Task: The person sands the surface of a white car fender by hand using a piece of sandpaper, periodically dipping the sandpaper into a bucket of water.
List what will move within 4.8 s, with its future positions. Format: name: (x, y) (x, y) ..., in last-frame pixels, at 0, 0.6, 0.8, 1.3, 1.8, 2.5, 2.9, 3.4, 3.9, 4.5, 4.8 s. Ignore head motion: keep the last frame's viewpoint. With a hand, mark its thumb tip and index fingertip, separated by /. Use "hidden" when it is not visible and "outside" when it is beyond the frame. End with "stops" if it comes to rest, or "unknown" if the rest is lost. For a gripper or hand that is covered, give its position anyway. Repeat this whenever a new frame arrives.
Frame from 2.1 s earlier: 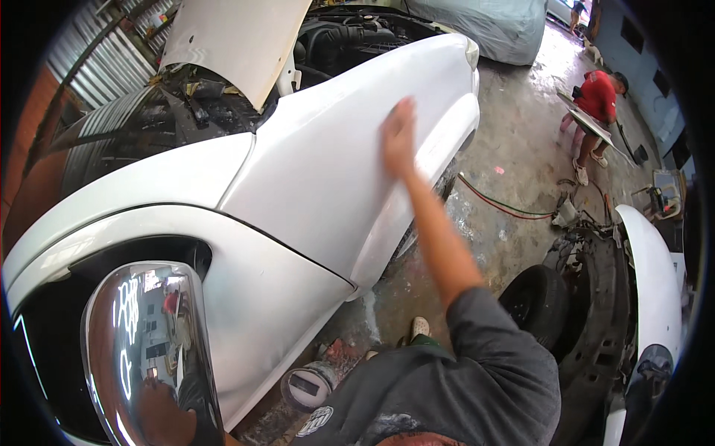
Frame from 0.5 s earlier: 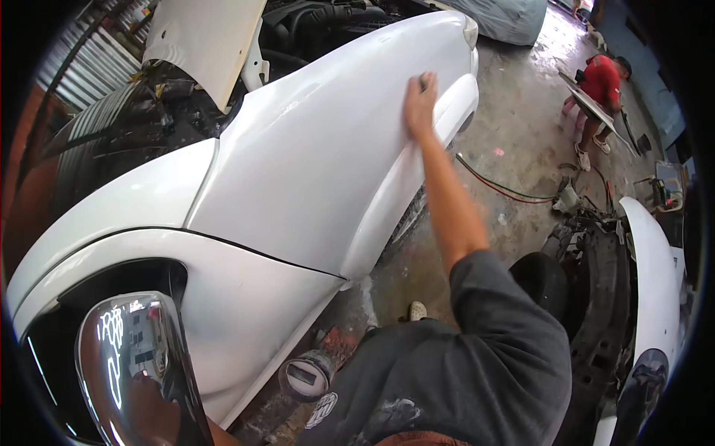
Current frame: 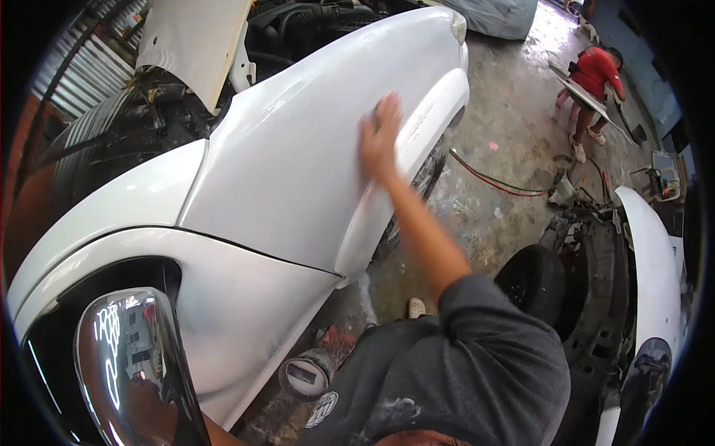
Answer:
worn folded sandpaper: (375, 118) (336, 196) (407, 93) (325, 228) (329, 230) (362, 169) (349, 197) (333, 231) (430, 75) (433, 77) (460, 60)
left hand: (155, 368)/(140, 364) (150, 373)/(134, 369) (143, 373)/(128, 371) (145, 379)/(129, 379) (161, 375)/(144, 377) (172, 371)/(155, 374) (170, 376)/(153, 380) (177, 384)/(160, 388) (249, 307)/(215, 297) (254, 195)/(207, 191) (270, 191)/(214, 187)
right hand: (360, 127)/(388, 103) (330, 185)/(358, 152) (387, 95)/(406, 83) (318, 232)/(340, 199) (321, 236)/(343, 208) (346, 187)/(371, 162) unknown

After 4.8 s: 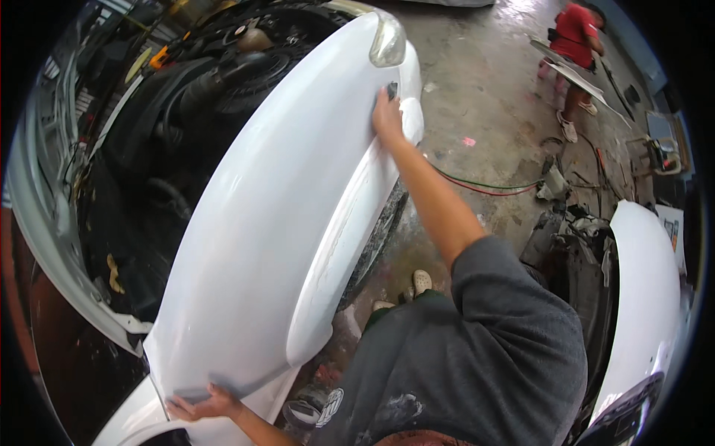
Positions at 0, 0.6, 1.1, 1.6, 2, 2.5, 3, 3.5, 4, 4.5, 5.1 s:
worn folded sandpaper: (392, 93) (457, 209) (506, 247) (445, 219) (367, 267) (307, 414) outside (330, 442) (320, 436) (310, 430) (307, 433)
left hand: (206, 381)/(173, 394) (332, 199)/(334, 154) (368, 125)/(378, 107) (322, 219)/(334, 190) (320, 312)/(307, 287) (330, 408)/(300, 408) outside/(345, 444) (330, 422)/(316, 426) (324, 393)/(323, 390) (314, 434)/(310, 429) (315, 440)/(298, 439)
right hand: (379, 94)/(391, 98) (453, 224)/(440, 232) (505, 253)/(496, 245) (448, 229)/(441, 205) (378, 272)/(357, 259) (313, 416)/(305, 412) (320, 401)/(313, 396) (298, 398)/(301, 388) (309, 386)/(302, 379) (294, 414)/(301, 406) (294, 430)/(293, 422)

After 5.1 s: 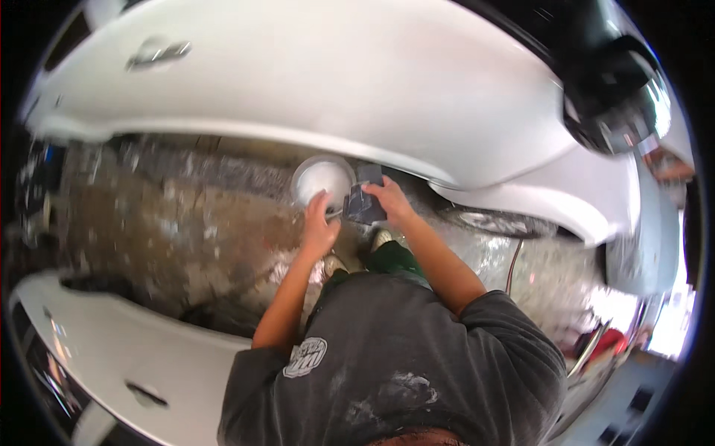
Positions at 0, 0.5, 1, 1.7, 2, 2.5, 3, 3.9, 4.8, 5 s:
worn folded sandpaper: (353, 206) (434, 206) (536, 236) (548, 248) (554, 245) (556, 238) (564, 246) (572, 282) (589, 286) (597, 278)
dark rectangular sanding pad: (371, 192) (458, 217) (542, 252) (552, 264) (558, 260) (549, 263) (562, 264) (562, 292) (582, 293) (591, 284)
left hand: (335, 221)/(327, 194) (441, 208)/(445, 202) (540, 232)/(537, 234) (554, 239)/(550, 244) (565, 238)/(564, 241) (564, 231)/(562, 233) (564, 251)/(566, 246) (570, 280)/(571, 284) (589, 287)/(588, 289) (593, 278)/(592, 276)
right hand: (363, 187)/(365, 181) (468, 213)/(463, 212) (547, 250)/(547, 247) (556, 262)/(558, 265) (562, 261)/(565, 265) (558, 264)/(557, 263) (565, 266)/(566, 265) (568, 291)/(569, 291) (585, 302)/(584, 303) (594, 289)/(598, 291)

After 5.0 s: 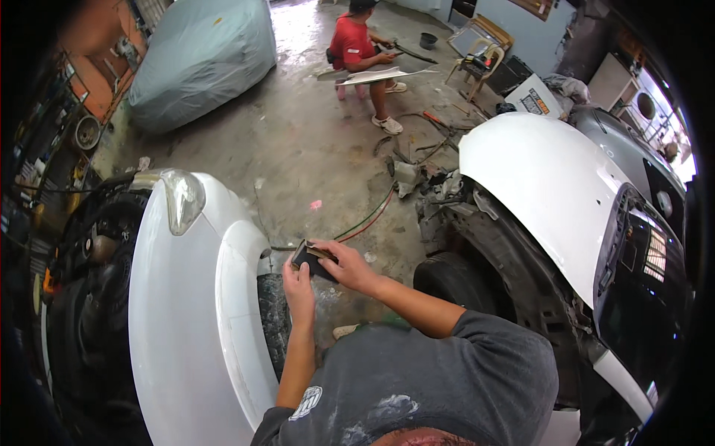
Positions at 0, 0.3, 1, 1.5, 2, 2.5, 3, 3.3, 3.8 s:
worn folded sandpaper: (301, 255) (264, 265) hidden hidden hidden hidden hidden hidden hidden
dark rectangular sanding pad: (316, 263) (278, 270) (195, 306) (201, 307) (216, 361) (220, 382) (203, 304) (227, 409) (233, 434)
left hand: (305, 265)/(301, 256) (276, 277)/(257, 270) (250, 444)/outside (136, 432)/(129, 445) (140, 435)/(137, 443) (137, 428)/(130, 435) (137, 426)/(127, 434) outside (381, 408)/(377, 418)
right hand: (323, 262)/(319, 243) (289, 284)/(270, 261) (212, 310)/(206, 331) (218, 312)/(212, 328) (231, 363)/(228, 385) (240, 388)/(237, 403) (219, 315)/(214, 332) (250, 422)/(252, 438) (254, 436)/outside

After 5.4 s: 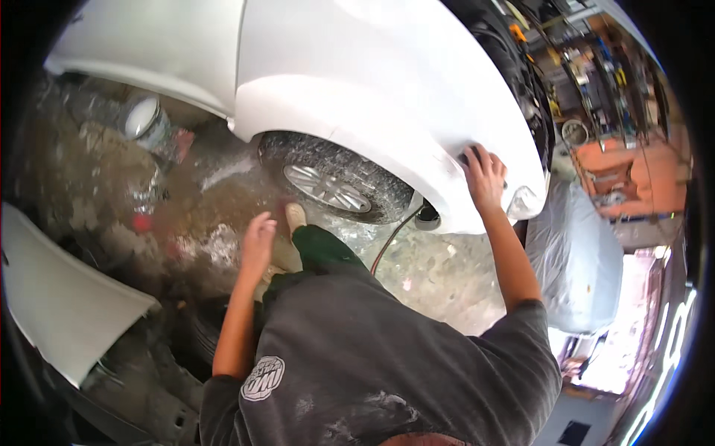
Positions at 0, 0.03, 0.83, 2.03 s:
dark rectangular sanding pad: (480, 165) (486, 174) (468, 196) (471, 171)
left hand: (272, 227)/(271, 216) (288, 226)/(288, 213) (468, 199)/(456, 172) (472, 187)/(483, 188)
right hand: (461, 165)/(459, 147) (470, 177)/(473, 158) (457, 226)/(498, 206) (544, 154)/(548, 154)

